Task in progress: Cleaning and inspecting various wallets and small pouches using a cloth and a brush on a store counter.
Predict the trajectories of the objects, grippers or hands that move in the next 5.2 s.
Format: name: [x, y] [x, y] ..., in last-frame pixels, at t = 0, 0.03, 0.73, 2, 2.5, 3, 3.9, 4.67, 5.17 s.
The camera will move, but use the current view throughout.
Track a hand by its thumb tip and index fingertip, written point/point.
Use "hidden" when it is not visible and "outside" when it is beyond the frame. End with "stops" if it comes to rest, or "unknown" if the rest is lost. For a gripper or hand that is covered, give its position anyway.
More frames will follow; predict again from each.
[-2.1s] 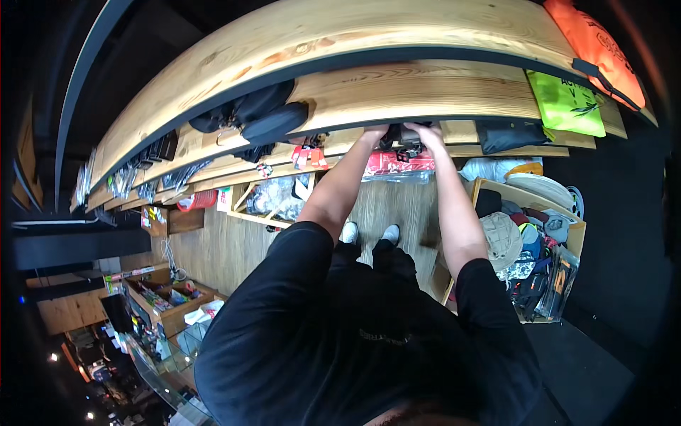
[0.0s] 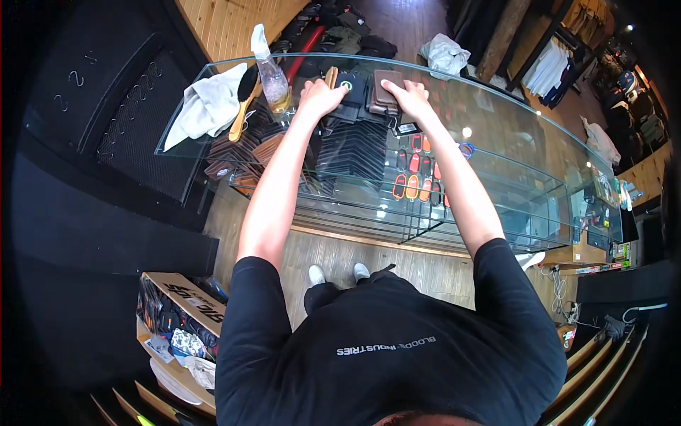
light grey cleaning cloth: [208, 106] [208, 106] [208, 106] [205, 103] [196, 103] [138, 145] [253, 308] [155, 287] [145, 286]
dark brown wallet with key clip: [387, 86] [388, 85] hidden [383, 86] [419, 74] [316, 60] [211, 244] [159, 272] [147, 264]
brown bifold wallet: [383, 104] [383, 103] hidden [394, 95] stops
left hand: [346, 89]/[321, 83] [346, 89]/[319, 81] [255, 122]/[262, 113] [219, 122]/[215, 117] [171, 112]/[184, 100] [92, 121]/[101, 129] [251, 284]/[232, 266] [151, 266]/[142, 249] [139, 274]/[136, 256]
right hand: [382, 83]/[401, 79] [383, 82]/[400, 80] [375, 79]/[380, 87] [342, 125]/[346, 123] [414, 88]/[435, 85] [320, 112]/[352, 72] [229, 246]/[216, 227] [181, 275]/[157, 271] [154, 269]/[154, 257]

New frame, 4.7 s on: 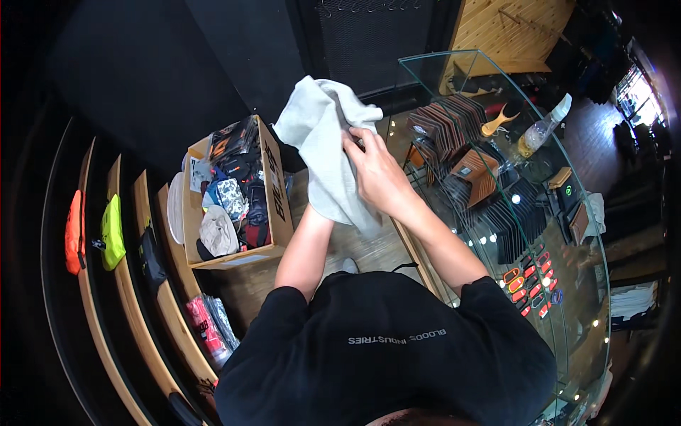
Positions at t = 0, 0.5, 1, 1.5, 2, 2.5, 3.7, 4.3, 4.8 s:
light grey cleaning cloth: [328, 144] [312, 131] [342, 162] [400, 200] [384, 276] [330, 308] [394, 319] [412, 276] [369, 254]
dark brown wallet with key clip: [354, 141] [343, 122] [378, 107] [430, 175] [395, 204] [319, 252] [445, 264] [452, 239] [454, 261]
left hand: [345, 127]/[345, 107] [318, 118]/[327, 104] [375, 131]/[353, 104] [402, 183]/[383, 155] [388, 243]/[380, 214] [358, 279]/[339, 260] [402, 276]/[405, 264] [400, 244]/[415, 233] [327, 233]/[348, 210]
right hand: [362, 164]/[346, 136] [338, 132]/[347, 125] [380, 130]/[380, 130] [420, 191]/[409, 164] [405, 239]/[410, 228] [366, 283]/[367, 266] [463, 239]/[458, 233] [469, 228]/[459, 219] [455, 252]/[463, 255]

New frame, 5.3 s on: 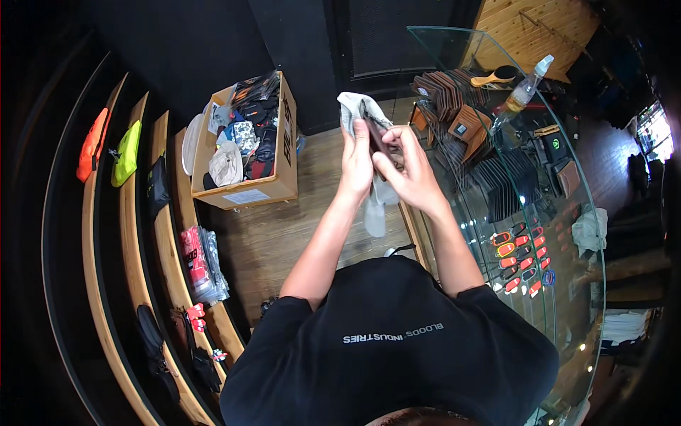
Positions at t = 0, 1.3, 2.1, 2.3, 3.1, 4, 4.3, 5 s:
light grey cleaning cloth: [362, 122] [353, 142] [395, 144] [391, 164] [406, 179] [423, 136] [422, 122] [400, 87]
dark brown wallet with key clip: [380, 140] [392, 145] [422, 136] [420, 114] [443, 154] [444, 140] [445, 129] [420, 95]
left hand: [352, 119]/[365, 108] [337, 128]/[327, 115] [393, 132]/[392, 99] [388, 182]/[393, 154] [407, 154]/[411, 137] [443, 135]/[437, 123] [442, 127]/[439, 116] [417, 100]/[415, 89]
right hand: [376, 159]/[387, 141] [403, 150]/[398, 134] [424, 140]/[417, 122] [442, 127]/[439, 109] [452, 141]/[433, 127] [449, 143]/[445, 132] [444, 129]/[448, 124] [416, 97]/[424, 91]

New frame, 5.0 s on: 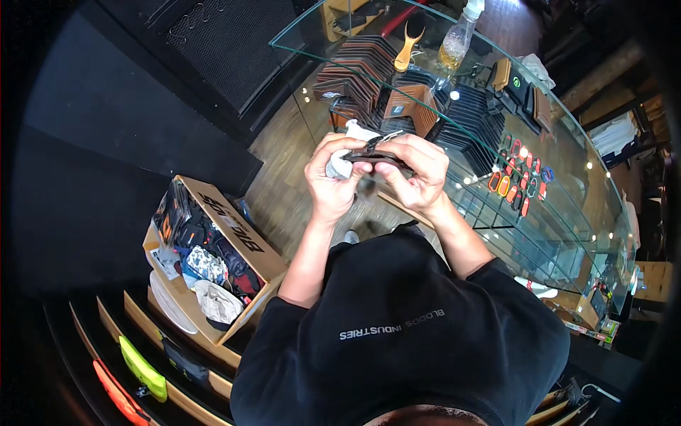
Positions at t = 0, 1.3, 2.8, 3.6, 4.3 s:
light grey cleaning cloth: [343, 160] [437, 212] [528, 260] [508, 256] [532, 268]
dark brown wallet with key clip: [377, 158] [463, 204] [552, 250] [523, 261] [545, 258]
left hand: [377, 165]/[361, 146] [455, 188]/[455, 179] [548, 238]/[548, 243] [526, 258]/[526, 257] [545, 252]/[546, 245]
right hand: [377, 167]/[381, 151] [460, 221]/[484, 189] [550, 269]/[559, 257] [539, 266]/[538, 261] [559, 266]/[563, 266]

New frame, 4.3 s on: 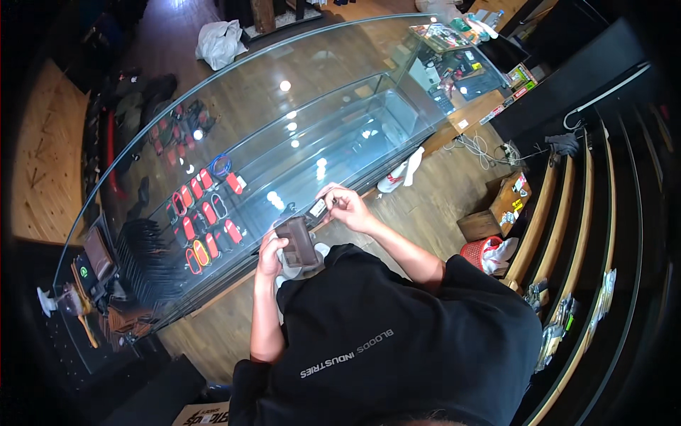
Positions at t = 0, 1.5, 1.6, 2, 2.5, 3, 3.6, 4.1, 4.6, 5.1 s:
light grey cleaning cloth: [298, 268] [285, 250] [285, 250] [288, 240] [278, 261] [265, 288] [256, 272] [285, 298] [251, 332] [258, 330]
dark brown wallet with key clip: [297, 243] [286, 206] [287, 206] [294, 214] [267, 219] [255, 220] [256, 214] [251, 219] [252, 217] [269, 214]
left hand: [285, 242]/[291, 219] [287, 206]/[277, 198] [285, 204]/[279, 200] [275, 205]/[270, 204] [269, 240]/[260, 238] [278, 237]/[259, 231] [269, 236]/[255, 226] [278, 287]/[263, 279] [247, 331]/[243, 322] [251, 328]/[248, 317]
right hand: [330, 211]/[329, 210] [295, 208]/[285, 190] [296, 210]/[283, 192] [296, 215]/[287, 205] [264, 217]/[263, 204] [258, 216]/[258, 198] [256, 213]/[254, 196] [283, 256]/[288, 245] [253, 220]/[262, 206] [271, 220]/[276, 203]

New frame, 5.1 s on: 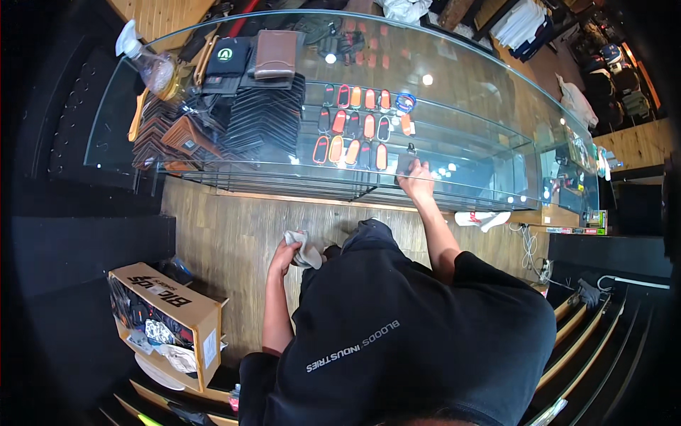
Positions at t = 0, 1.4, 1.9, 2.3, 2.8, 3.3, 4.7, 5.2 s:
light grey cleaning cloth: [303, 250] [400, 197] [287, 267] [256, 268] [243, 277] [227, 268] [253, 270] [265, 267]
dark brown wallet with key clip: [409, 168] [432, 123] [433, 127] [433, 127] hidden hidden hidden hidden
brown bifold wallet: [276, 53] [276, 53] [276, 53] [273, 50] [300, 23] [256, 96] [353, 69] [353, 69]
left hand: [299, 243]/[302, 233] [368, 180]/[366, 156] [259, 264]/[252, 242] [245, 268]/[245, 251] [229, 276]/[231, 261] [200, 268]/[203, 249] [226, 274]/[226, 258] [241, 276]/[238, 258]
right hand: [401, 173]/[414, 164] [416, 129]/[426, 110] [389, 247]/[375, 236] [266, 70]/[286, 32] [296, 48]/[316, 15] [280, 136]/[259, 63] [309, 50]/[311, 8] [216, 64]/[204, 66]

